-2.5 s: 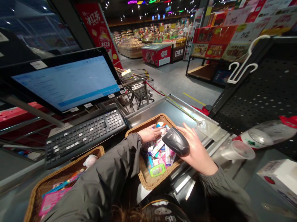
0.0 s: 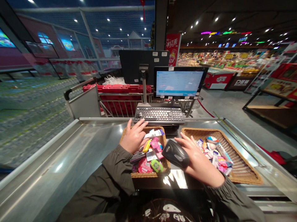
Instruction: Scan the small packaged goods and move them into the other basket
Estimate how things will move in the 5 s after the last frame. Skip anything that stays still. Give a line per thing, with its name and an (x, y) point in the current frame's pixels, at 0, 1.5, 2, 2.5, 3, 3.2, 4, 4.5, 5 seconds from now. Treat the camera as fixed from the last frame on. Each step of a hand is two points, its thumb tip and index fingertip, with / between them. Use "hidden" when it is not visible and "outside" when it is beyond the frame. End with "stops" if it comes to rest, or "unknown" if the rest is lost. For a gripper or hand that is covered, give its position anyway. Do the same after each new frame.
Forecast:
black handheld barcode scanner: (175, 154) (182, 149) (223, 150) (263, 165) (267, 164) (267, 164) (221, 147) (183, 146) (175, 149)
long white and blue candy stick pack: (153, 134) (147, 137) (142, 136) stops
long white and blue candy stick pack: (222, 161) (222, 161) (222, 161) (222, 161) (220, 152) (220, 150) (192, 130) (156, 133) (149, 135)
left hand: (147, 138)/(145, 139) (141, 136)/(144, 134) (178, 144)/(182, 139) (214, 158)/(218, 156) (230, 174)/(229, 169) (223, 163)/(224, 163) (184, 128)/(181, 135) (148, 133)/(146, 139) (141, 135)/(140, 142)
right hand: (179, 160)/(172, 147) (187, 156)/(180, 145) (225, 159)/(221, 143) (263, 174)/(260, 158) (267, 173)/(265, 159) (267, 172)/(264, 159) (225, 154)/(220, 141) (189, 152)/(182, 142) (179, 156)/(173, 146)

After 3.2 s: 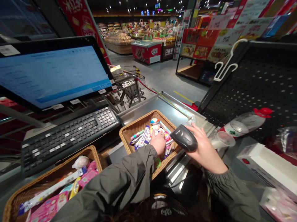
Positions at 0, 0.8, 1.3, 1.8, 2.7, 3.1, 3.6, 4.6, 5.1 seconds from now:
black handheld barcode scanner: (184, 138) (142, 156) (90, 197) (74, 218) (83, 202) (91, 195) (100, 186) (171, 139) (170, 135)
long white and blue candy stick pack: (161, 133) (102, 156) (23, 218) outside outside outside outside stops
left hand: (165, 145)/(166, 143) (88, 161)/(93, 169) outside outside outside outside outside (151, 165)/(153, 164) (147, 168)/(151, 159)
right hand: (185, 146)/(181, 134) (148, 161)/(139, 148) (102, 200)/(85, 193) outside/(71, 213) (94, 209)/(79, 200) (101, 202)/(87, 194) (109, 193)/(94, 181) (172, 147)/(169, 135) (170, 144)/(167, 132)

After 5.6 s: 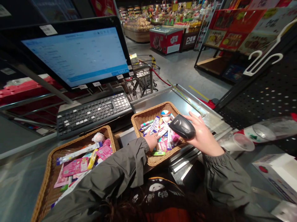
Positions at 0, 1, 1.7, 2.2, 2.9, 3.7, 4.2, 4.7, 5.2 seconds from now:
black handheld barcode scanner: (182, 127) (183, 128) (183, 130) (178, 129) (161, 133) (184, 129) (189, 127) (186, 127) (169, 129)
flat lime green candy box: (159, 153) (160, 152) (154, 146) (150, 141) (137, 130) (160, 133) (164, 136) (163, 132) (147, 120)
left hand: (153, 151)/(156, 148) (164, 146)/(166, 148) unknown
right hand: (180, 136)/(179, 123) (183, 136)/(180, 123) (183, 138)/(181, 126) (179, 136)/(176, 124) (163, 140)/(158, 127) (184, 137)/(182, 123) (189, 133)/(187, 120) (186, 134)/(184, 124) (171, 135)/(166, 123)

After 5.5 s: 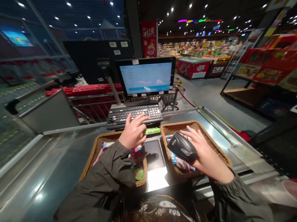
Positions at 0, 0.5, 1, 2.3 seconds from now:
black handheld barcode scanner: (182, 147) (142, 161) (138, 165) (136, 170)
flat lime green candy box: (152, 131) (118, 147) (115, 149) (116, 150)
left hand: (145, 134)/(146, 134) (108, 153)/(110, 151) (104, 155)/(106, 153) (105, 156)/(107, 155)
right hand: (188, 153)/(179, 139) (147, 167)/(139, 156) (143, 170)/(134, 158) (140, 177)/(131, 162)

